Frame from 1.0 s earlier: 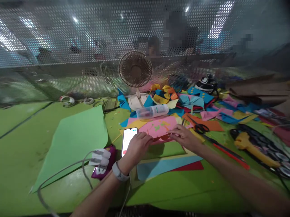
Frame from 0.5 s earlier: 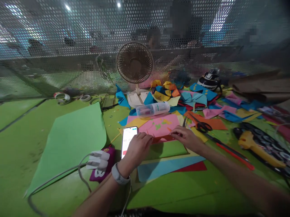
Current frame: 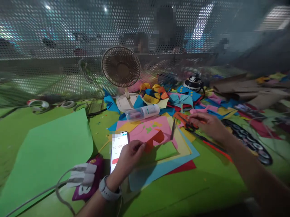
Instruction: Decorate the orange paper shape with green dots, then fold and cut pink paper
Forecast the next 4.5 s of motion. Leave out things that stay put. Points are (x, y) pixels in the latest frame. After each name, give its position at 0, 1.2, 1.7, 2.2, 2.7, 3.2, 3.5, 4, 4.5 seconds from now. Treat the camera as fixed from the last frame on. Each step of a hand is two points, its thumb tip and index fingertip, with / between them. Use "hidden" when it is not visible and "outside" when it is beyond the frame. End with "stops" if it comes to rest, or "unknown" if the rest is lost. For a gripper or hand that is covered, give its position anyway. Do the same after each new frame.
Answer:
orange paper glasses shape: (154, 140) (152, 137) (155, 140) (161, 146) (160, 144) (161, 142) (158, 142) (156, 142) (153, 143)
yellow glue gun: (238, 144) (238, 144) (219, 140) (198, 135) (176, 130) (179, 130) (177, 131) (182, 129) (180, 156)
left hand: (145, 144)/(145, 149) (145, 142)/(144, 147) (149, 148)/(146, 149) (151, 155)/(149, 156) (150, 153)/(149, 152) (149, 151)/(144, 134) (146, 148)/(138, 131) (146, 148)/(139, 134) (147, 149)/(140, 133)
right hand: (190, 120)/(188, 119) (224, 145)/(221, 143) unknown

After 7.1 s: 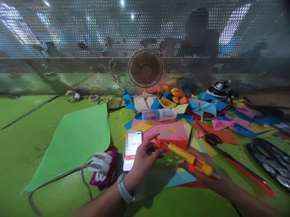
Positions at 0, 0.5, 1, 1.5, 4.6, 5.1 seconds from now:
orange paper glasses shape: (172, 143) (172, 143) (171, 143) (170, 143) (187, 166) (190, 179)
metal tweezers: (190, 137) (190, 137) (190, 137) (190, 137) (196, 129) (171, 141)
left hand: (165, 150)/(160, 136) (165, 150)/(159, 135) (164, 149)/(159, 135) (163, 149)/(159, 135) (175, 172)/(171, 145) (181, 197)/(179, 155)

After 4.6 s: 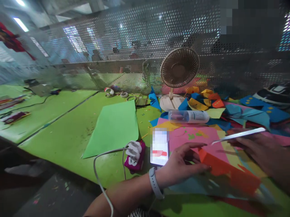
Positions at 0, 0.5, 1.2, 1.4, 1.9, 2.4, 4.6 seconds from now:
orange paper glasses shape: (229, 172) (235, 185) (232, 181) (230, 178) (224, 175) (234, 190) (243, 198)
metal tweezers: (239, 135) (203, 143) (182, 133) (174, 132) (169, 130) (200, 146) (244, 135)
left hand: (213, 174)/(205, 147) (224, 199)/(217, 158) (220, 190)/(217, 160) (221, 191)/(215, 159) (221, 195)/(215, 156) (224, 205)/(223, 165) (225, 196)/(223, 171)
right hand: (237, 138)/(236, 137) (201, 141)/(197, 140) (176, 135)/(174, 132) (170, 134)/(168, 131) (165, 132)/(164, 136) (194, 146)/(191, 143) (231, 135)/(227, 133)

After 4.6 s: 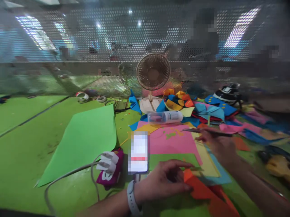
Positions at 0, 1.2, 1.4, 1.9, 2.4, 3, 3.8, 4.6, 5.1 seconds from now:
orange paper glasses shape: (208, 192) (206, 186) (207, 186) (207, 188) (206, 185) (172, 140) (168, 140) stops
metal tweezers: (208, 132) (190, 136) (192, 136) (188, 138) (189, 135) (190, 137) (191, 140) (190, 139) (202, 143)
left hand: (195, 195)/(194, 169) (191, 182)/(188, 161) (191, 182)/(188, 162) (192, 183)/(189, 162) (191, 180)/(188, 161) (169, 143)/(161, 131) (165, 143)/(159, 129) (176, 162)/(182, 154) (193, 201)/(193, 168)
right hand: (199, 132)/(197, 131) (186, 137)/(183, 134) (188, 135)/(184, 133) (186, 138)/(182, 136) (188, 134)/(184, 133) (196, 157)/(188, 143) (190, 162)/(192, 156) (194, 145)/(198, 144) (212, 143)/(210, 140)

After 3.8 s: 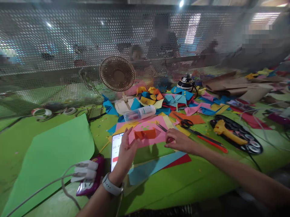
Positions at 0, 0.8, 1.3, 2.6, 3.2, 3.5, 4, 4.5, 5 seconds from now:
metal tweezers: (163, 128) (163, 128) (172, 128) (176, 129) stops
red and black utility knife: (209, 140) (209, 140) (209, 140) (211, 135) (191, 144) (191, 147) (189, 147) stops
left hand: (138, 138)/(133, 127) (151, 151)/(156, 143) (168, 177)/(165, 151) (179, 183)/(170, 150) (179, 178)/(170, 149) (178, 178)/(171, 150) (181, 179)/(174, 151) (183, 181)/(175, 151) (183, 183)/(175, 152)
right hand: (164, 147)/(166, 142) (166, 132)/(169, 131) (178, 126)/(177, 125) (214, 140)/(213, 135) (193, 145)/(196, 144) (195, 152)/(192, 144) (195, 150)/(188, 143) (195, 150)/(187, 143) (195, 152)/(187, 145)

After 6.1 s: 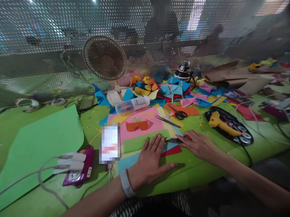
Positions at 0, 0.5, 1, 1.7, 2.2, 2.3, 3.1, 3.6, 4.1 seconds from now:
red and black utility knife: (179, 141) (177, 141) (176, 143) (172, 145) (171, 144) (171, 146) (172, 143) (171, 145) (168, 146)
left hand: (173, 168)/(166, 139) (165, 174)/(159, 144) unknown
right hand: (183, 145)/(176, 138) (179, 145)/(173, 137) (178, 147)/(173, 138) (176, 149)/(171, 140) (173, 149)/(168, 142) (174, 150)/(169, 143) (173, 148)/(170, 143) (171, 149)/(169, 145) (169, 150)/(167, 145)

